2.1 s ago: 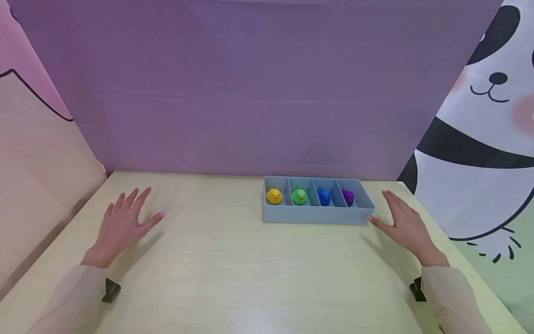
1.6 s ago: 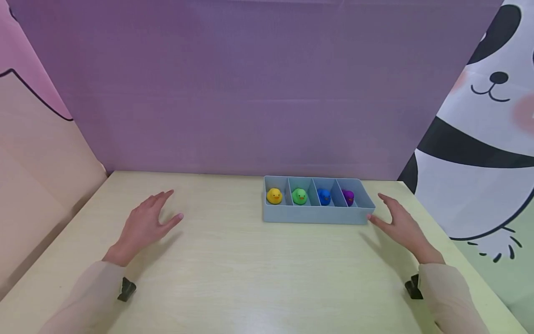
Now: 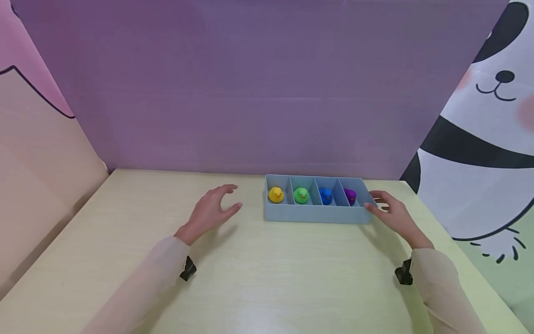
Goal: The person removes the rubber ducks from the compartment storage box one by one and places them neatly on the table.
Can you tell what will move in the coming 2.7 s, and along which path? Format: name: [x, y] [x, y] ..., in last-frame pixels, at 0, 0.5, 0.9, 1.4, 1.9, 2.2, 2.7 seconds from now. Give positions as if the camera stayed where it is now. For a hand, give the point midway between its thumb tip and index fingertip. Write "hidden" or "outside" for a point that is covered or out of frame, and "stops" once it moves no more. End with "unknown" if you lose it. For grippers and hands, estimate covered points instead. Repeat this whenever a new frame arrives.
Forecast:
left hand: [250, 195] [265, 194] [273, 192] [281, 192] stops

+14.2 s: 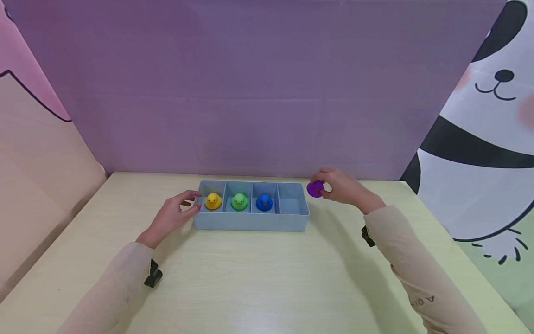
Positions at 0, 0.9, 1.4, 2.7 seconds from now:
purple rubber duck: [315, 188] [320, 207] [321, 211] [320, 212]
right hand: [325, 189] [330, 206] [330, 210] [328, 199]

